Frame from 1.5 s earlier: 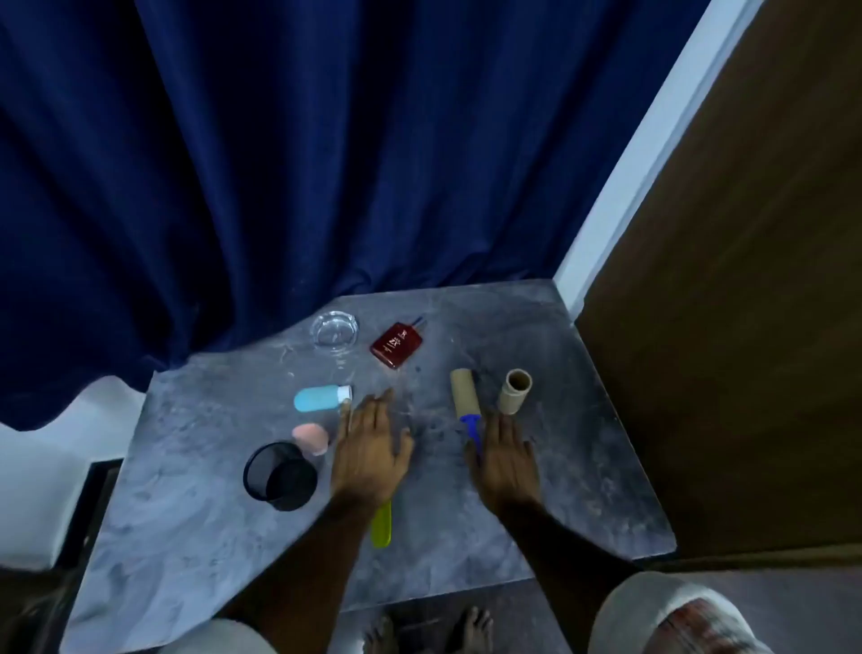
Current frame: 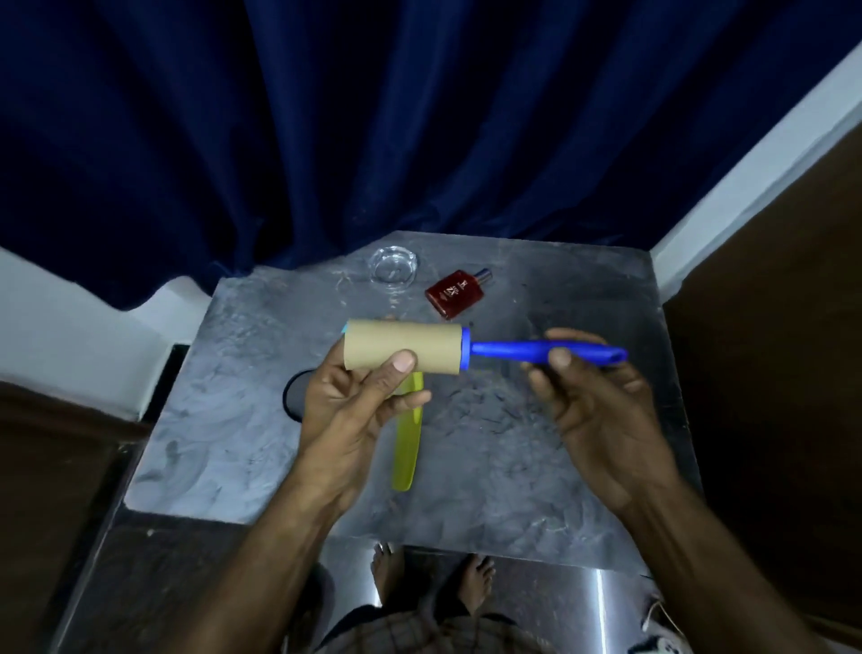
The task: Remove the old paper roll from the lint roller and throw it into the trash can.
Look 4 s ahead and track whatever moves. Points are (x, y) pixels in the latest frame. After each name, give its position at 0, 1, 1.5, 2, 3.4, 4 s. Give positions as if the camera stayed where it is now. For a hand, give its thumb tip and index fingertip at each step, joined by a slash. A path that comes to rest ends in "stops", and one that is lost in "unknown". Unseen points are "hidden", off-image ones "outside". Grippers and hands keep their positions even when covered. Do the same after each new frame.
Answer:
blue lint roller handle: (505, 351) (149, 416) outside outside outside (8, 651)
brown cardboard roll: (403, 347) outside outside outside outside hidden
left hand: (414, 357)/(397, 326) outside outside outside outside outside
right hand: (555, 362)/(553, 340) (174, 370)/(185, 382) outside outside (13, 631)/(9, 637) (30, 595)/(27, 598)

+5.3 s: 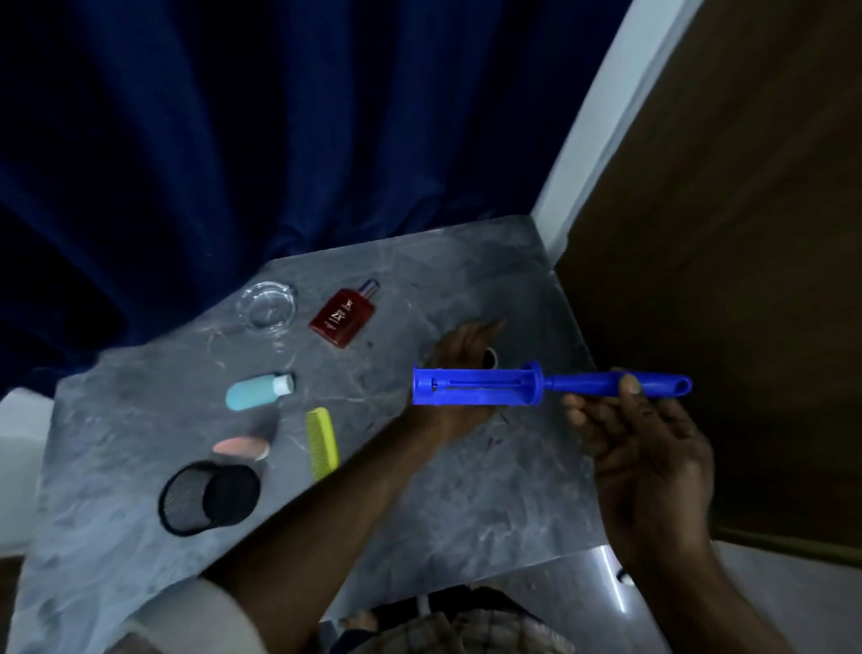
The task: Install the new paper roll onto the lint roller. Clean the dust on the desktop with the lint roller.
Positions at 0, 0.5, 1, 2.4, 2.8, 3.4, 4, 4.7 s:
blue lint roller handle: hidden (572, 358) (484, 320) (391, 444) (427, 411) (479, 396) (477, 398) (479, 405)
cream paper roll: (486, 360) (443, 344) (306, 352) (384, 374) (418, 368) (473, 355) (466, 359) (474, 364)

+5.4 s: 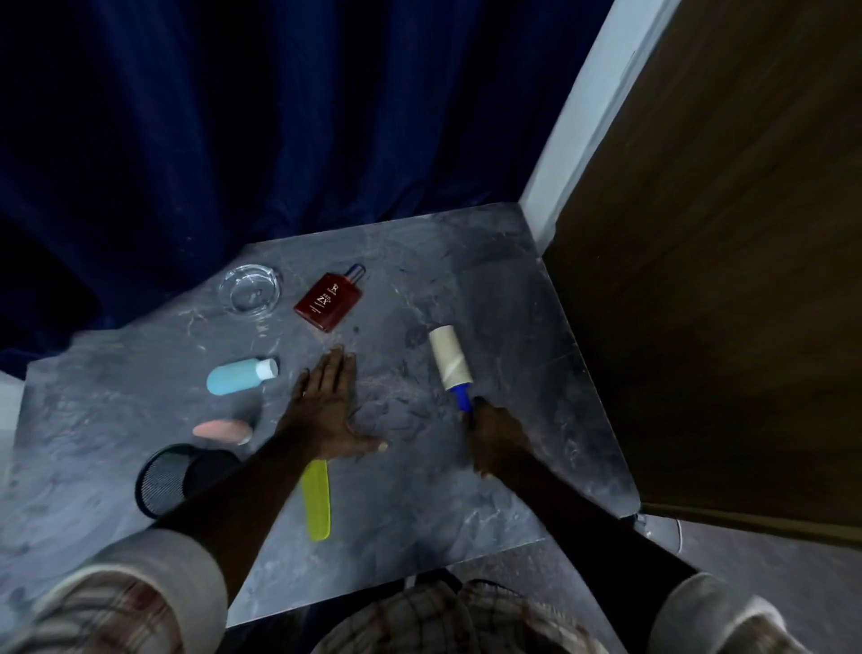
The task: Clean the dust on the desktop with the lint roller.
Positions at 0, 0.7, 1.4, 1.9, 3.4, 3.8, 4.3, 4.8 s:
blue lint roller handle: (462, 395) (459, 402) (490, 400) (407, 423) (407, 412) (492, 391) (543, 392) (416, 406)
cream paper roll: (450, 357) (453, 360) (482, 360) (391, 384) (390, 372) (486, 350) (547, 353) (399, 367)
right hand: (465, 413)/(473, 414) (458, 418)/(467, 422) (491, 419)/(498, 418) (413, 440)/(424, 429) (412, 430)/(424, 423) (489, 406)/(500, 405) (530, 407)/(540, 409) (417, 449)/(432, 430)

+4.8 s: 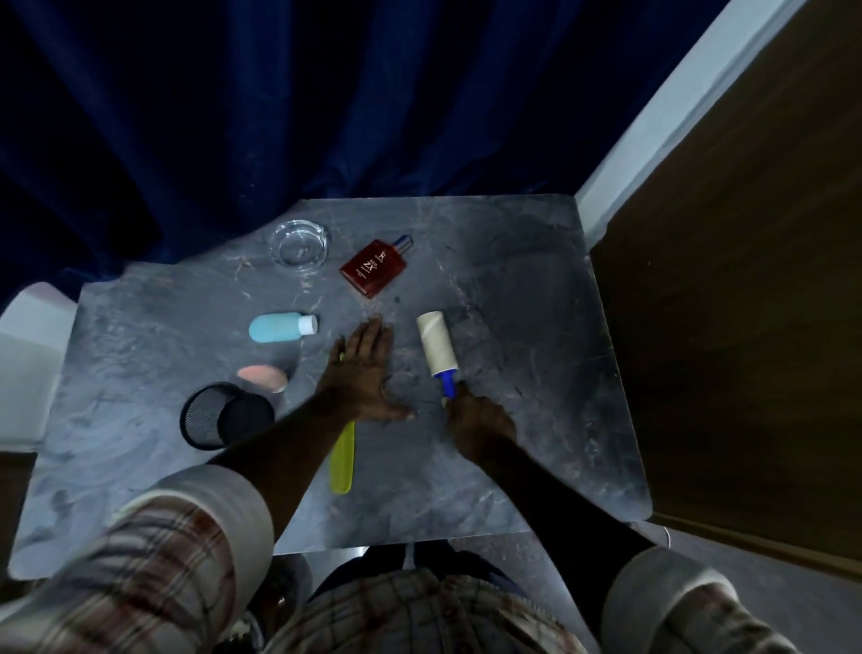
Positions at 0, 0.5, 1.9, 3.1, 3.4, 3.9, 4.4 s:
blue lint roller handle: (447, 383) (502, 373) (439, 381) (482, 368) (427, 378) (469, 373) (516, 374)
cream paper roll: (436, 342) (500, 333) (425, 341) (478, 328) (416, 339) (465, 332) (517, 335)
right hand: (444, 424)/(460, 409) (497, 388)/(504, 392) (442, 396)/(448, 397) (480, 383)/(487, 385) (430, 394)/(439, 390) (465, 386)/(474, 389) (511, 390)/(512, 400)

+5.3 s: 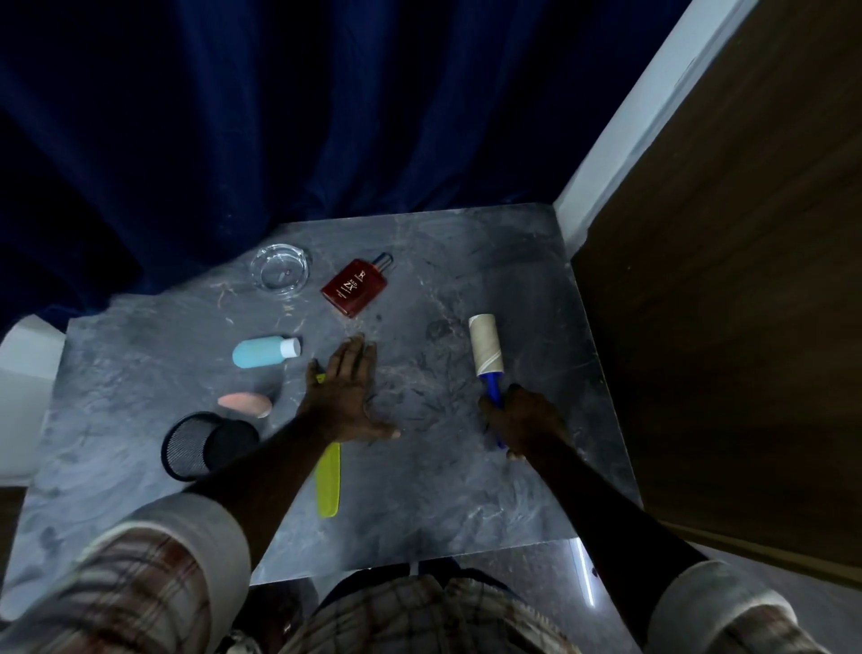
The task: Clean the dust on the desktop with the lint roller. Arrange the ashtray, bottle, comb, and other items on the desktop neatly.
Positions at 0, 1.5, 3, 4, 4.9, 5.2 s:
blue lint roller handle: (493, 384) (95, 377) stops
cream paper roll: (486, 344) (344, 355) stops
glass ashtray: (280, 268) (273, 262) (125, 319) (166, 350) stops
left hand: (401, 432)/(369, 339) (252, 277)/(238, 279) (94, 327)/(83, 325) (135, 364)/(134, 362) (159, 464)/(141, 405) (209, 468)/(181, 411)
right hand: (481, 395)/(506, 407) (425, 379)/(475, 373) (139, 305)/(165, 327) (186, 342)/(206, 344) (197, 383)/(199, 381) (198, 405)/(205, 395)

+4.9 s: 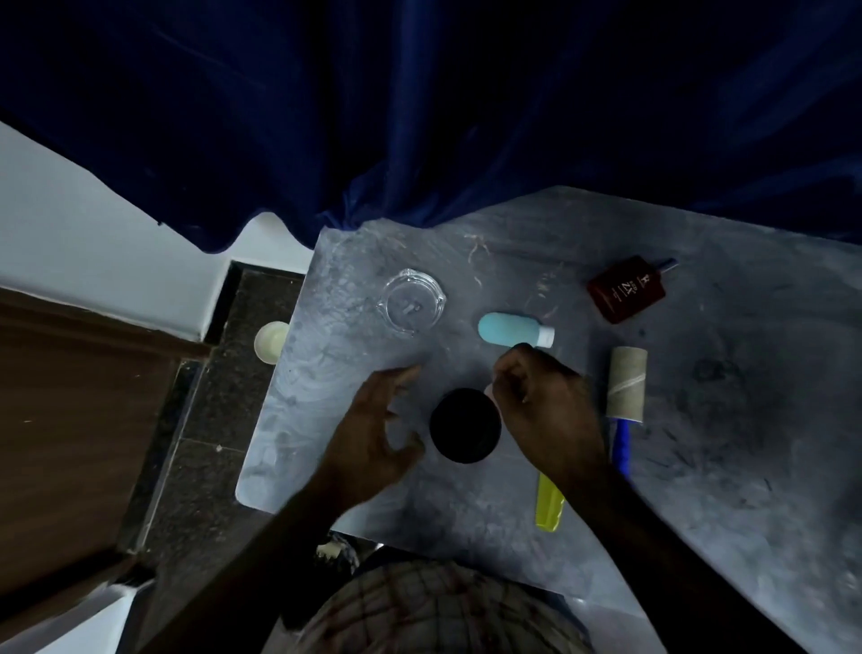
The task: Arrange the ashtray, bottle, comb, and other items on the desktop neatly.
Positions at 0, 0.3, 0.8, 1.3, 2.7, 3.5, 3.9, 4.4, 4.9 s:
black mesh cup: (465, 425) (461, 425) (398, 396) (384, 374) (392, 379) stops
pink travel bottle: (490, 391) (490, 391) (490, 391) (449, 364) (446, 354) (522, 456) (518, 467) stops
light blue travel bottle: (515, 330) (515, 330) (515, 330) (515, 330) (515, 336) (674, 437) stops
red perfume bottle: (626, 289) (626, 289) (626, 289) (626, 289) (626, 289) (626, 289) (626, 289) (633, 292) (605, 276)
left hand: (419, 438)/(415, 370) (468, 463)/(445, 388) (415, 432)/(385, 365) (401, 405)/(364, 350) (470, 383)/(485, 352) (562, 453)/(529, 432) (565, 424)/(536, 403) (622, 294)/(608, 281) (576, 300)/(571, 276)
right hand: (498, 380)/(505, 380) (490, 402)/(493, 390) (436, 381)/(437, 374) (456, 377)/(471, 355) (517, 356)/(537, 319) (659, 446)/(692, 435) (716, 391)/(732, 390) (644, 304)/(647, 316) (617, 299)/(636, 281)

